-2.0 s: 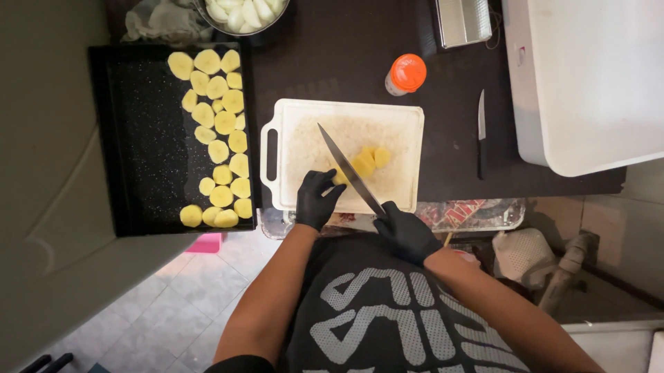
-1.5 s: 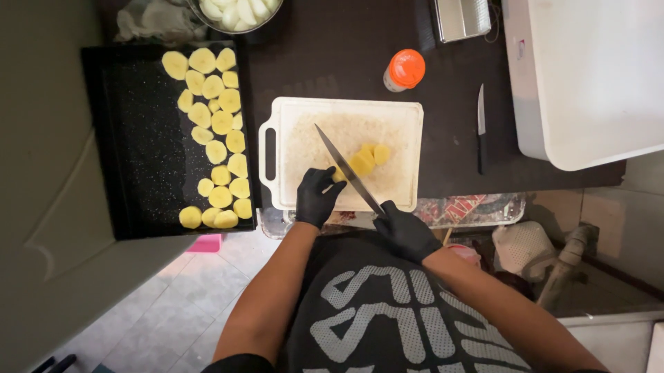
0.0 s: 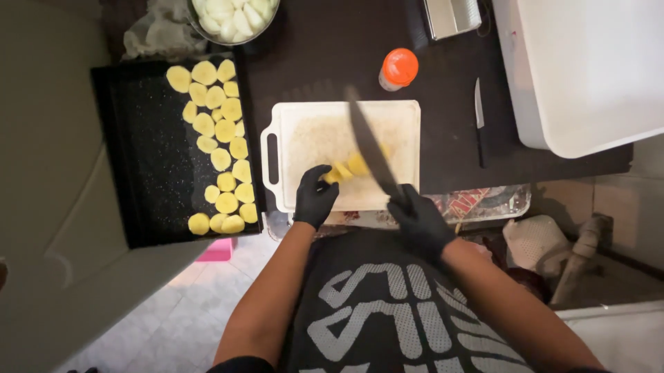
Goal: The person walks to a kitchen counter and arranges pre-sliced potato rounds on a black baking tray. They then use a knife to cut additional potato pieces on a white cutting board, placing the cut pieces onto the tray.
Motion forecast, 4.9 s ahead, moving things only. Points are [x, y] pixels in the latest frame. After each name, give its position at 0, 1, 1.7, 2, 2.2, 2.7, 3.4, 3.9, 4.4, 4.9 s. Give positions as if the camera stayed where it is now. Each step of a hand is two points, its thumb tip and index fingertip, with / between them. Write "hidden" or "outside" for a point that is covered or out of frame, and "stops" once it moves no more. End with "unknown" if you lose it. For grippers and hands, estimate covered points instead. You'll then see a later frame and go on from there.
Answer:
large black-handled knife: [382, 171] [434, 157] stops
round potato slice: hidden hidden hidden hidden hidden [313, 134] [291, 124] stops
round potato slice: hidden hidden hidden hidden [332, 176] [294, 183] [298, 187] stops
round potato slice: hidden hidden hidden hidden hidden [307, 160] [297, 155] [302, 162] [297, 154] [293, 155]
left hand: [335, 183]/[328, 166] [320, 171]/[312, 153] [320, 175]/[322, 156] [336, 180]/[339, 156] [334, 190]/[333, 166] [297, 195]/[292, 171] [299, 177]/[286, 157] [305, 170]/[300, 151] [300, 160]/[293, 145] [358, 166]/[354, 157]
right hand: [385, 206]/[394, 199] [398, 187]/[399, 169] [361, 172]/[360, 151] [364, 178]/[360, 150] [361, 180]/[358, 158] [317, 141]/[313, 129] [306, 164]/[308, 147] [314, 164]/[311, 155] [384, 165]/[384, 142] [363, 167]/[361, 150]

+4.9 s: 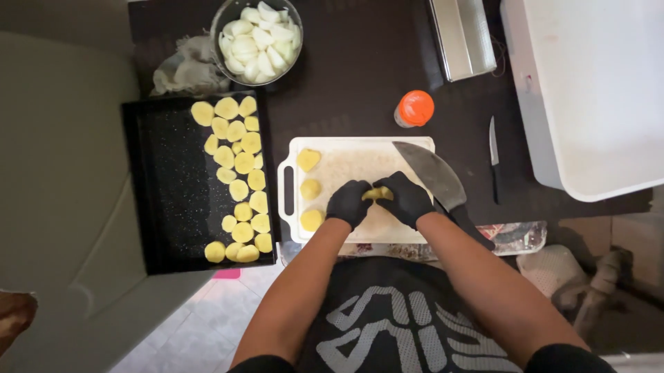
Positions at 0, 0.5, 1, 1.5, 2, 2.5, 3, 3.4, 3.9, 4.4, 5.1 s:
peeled potato: hidden hidden hidden hidden hidden outside outside outside outside [484, 354] [365, 197]
round potato slice: hidden [357, 170] [348, 162] [319, 167] stops
left hand: [373, 198]/[369, 189] [326, 204]/[326, 192] [333, 206]/[334, 190] [327, 220]/[324, 206] [335, 221]/[334, 208] [406, 275]/[415, 265] [389, 278]/[392, 264] [390, 294]/[393, 283] [364, 289]/[368, 278] [439, 313]/[446, 290] [367, 209]/[358, 183]
right hand: [378, 201]/[376, 183] [352, 177]/[354, 167] [347, 174]/[341, 151] [359, 190]/[357, 162] [397, 216]/[401, 194] outside outside outside outside outside [442, 222]/[454, 194]

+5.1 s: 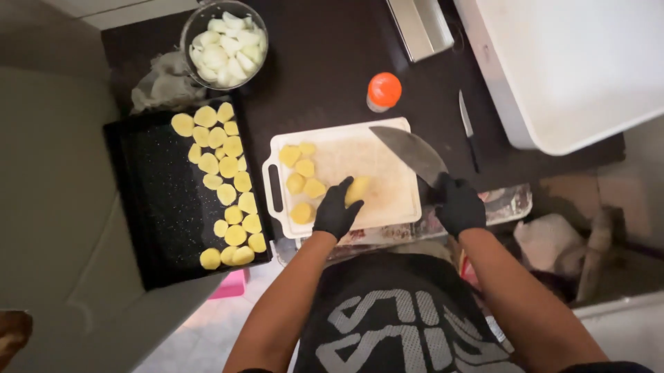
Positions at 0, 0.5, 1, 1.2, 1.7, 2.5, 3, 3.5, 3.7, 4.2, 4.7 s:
large black-handled knife: [430, 172] [423, 177] [413, 188] [412, 192] [410, 200] [406, 201] [367, 174] [397, 196] [398, 197] [398, 200] [375, 183]
peeled potato: [357, 190] [360, 187] [379, 189] [378, 189] [376, 191] [377, 190] [379, 186] stops
left hand: [361, 202]/[350, 178] [370, 193]/[349, 189] [380, 203]/[357, 184] [382, 204]/[365, 186] [381, 207]/[372, 192] stops
right hand: [436, 205]/[444, 176] [441, 221]/[443, 188] [439, 223]/[432, 202] [440, 225]/[433, 204] [440, 232]/[431, 209] [435, 232]/[433, 218] [394, 201]/[395, 191] [422, 230]/[425, 218] [423, 232]/[427, 221] [422, 232]/[424, 222] [396, 208]/[397, 199]

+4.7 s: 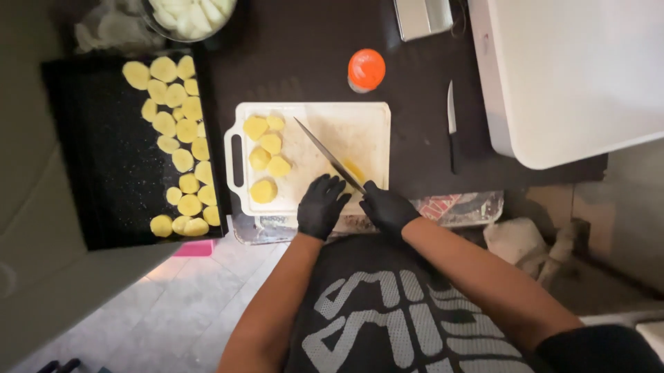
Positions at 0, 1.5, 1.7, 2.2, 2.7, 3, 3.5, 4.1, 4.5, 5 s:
large black-handled knife: [342, 171] [339, 173] [346, 177] [354, 193] [349, 193] [343, 183] [393, 168] [418, 159] stops
peeled potato: [348, 174] [345, 176] [346, 176] [346, 175] [346, 174] [346, 175] [345, 172] [344, 175] [342, 183] [330, 179]
left hand: [350, 193]/[345, 182] [346, 194]/[337, 182] [346, 195]/[333, 182] [346, 194]/[335, 181] [344, 193]/[334, 181] [343, 193]/[334, 181] [349, 191]/[327, 169] [352, 185]/[328, 171] [345, 195]/[331, 180] [318, 189]/[313, 178]
right hand: [361, 200]/[365, 190] [354, 204]/[360, 196] [362, 216]/[369, 204] [369, 234]/[381, 224] [364, 232]/[375, 220] [356, 219]/[363, 208] [414, 208]/[419, 186] [343, 189]/[346, 157] [343, 201]/[342, 174] [327, 195]/[334, 173]

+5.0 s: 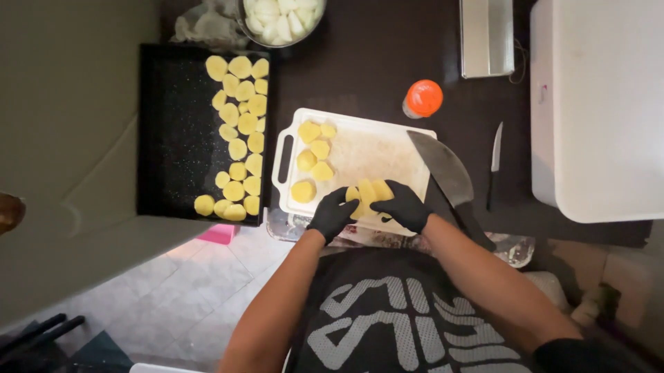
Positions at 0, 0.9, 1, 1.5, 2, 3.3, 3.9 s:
long potato slice: hidden [363, 165] [363, 160] [366, 166] [393, 165] [373, 202] [379, 190]
left hand: [357, 201]/[352, 190] [347, 207]/[354, 205] [336, 209]/[342, 206] [349, 180]/[345, 166] [351, 145]/[352, 130] [362, 186]/[348, 174] [343, 185]/[340, 167]
right hand: [365, 208]/[374, 189] [357, 176]/[363, 159] [355, 171]/[364, 154] [356, 175]/[368, 164] [388, 167]/[394, 156] [374, 197]/[376, 185] [382, 194]/[385, 183]

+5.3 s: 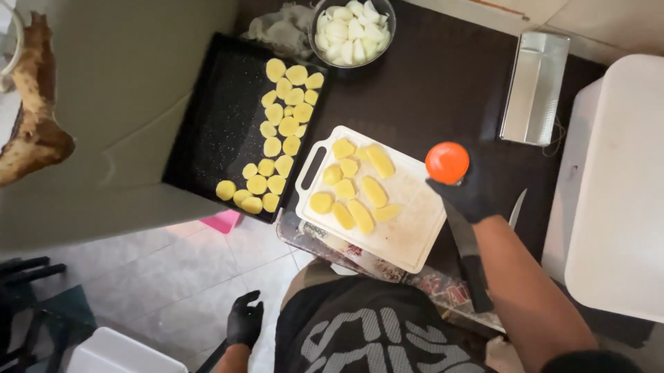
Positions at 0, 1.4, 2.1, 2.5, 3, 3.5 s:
shaker with orange lid: [447, 166] [387, 222] [339, 202] [333, 194] [378, 186] [457, 232]
left hand: [260, 304]/[259, 293] [241, 256]/[240, 249] [238, 264]/[238, 257] [239, 262]/[239, 256] [244, 257]/[244, 250] [288, 248]/[290, 249]
right hand: [430, 180]/[447, 152] [366, 238]/[398, 200] [324, 221]/[349, 179] [317, 211]/[344, 173] [357, 201]/[391, 165] [438, 237]/[476, 219]

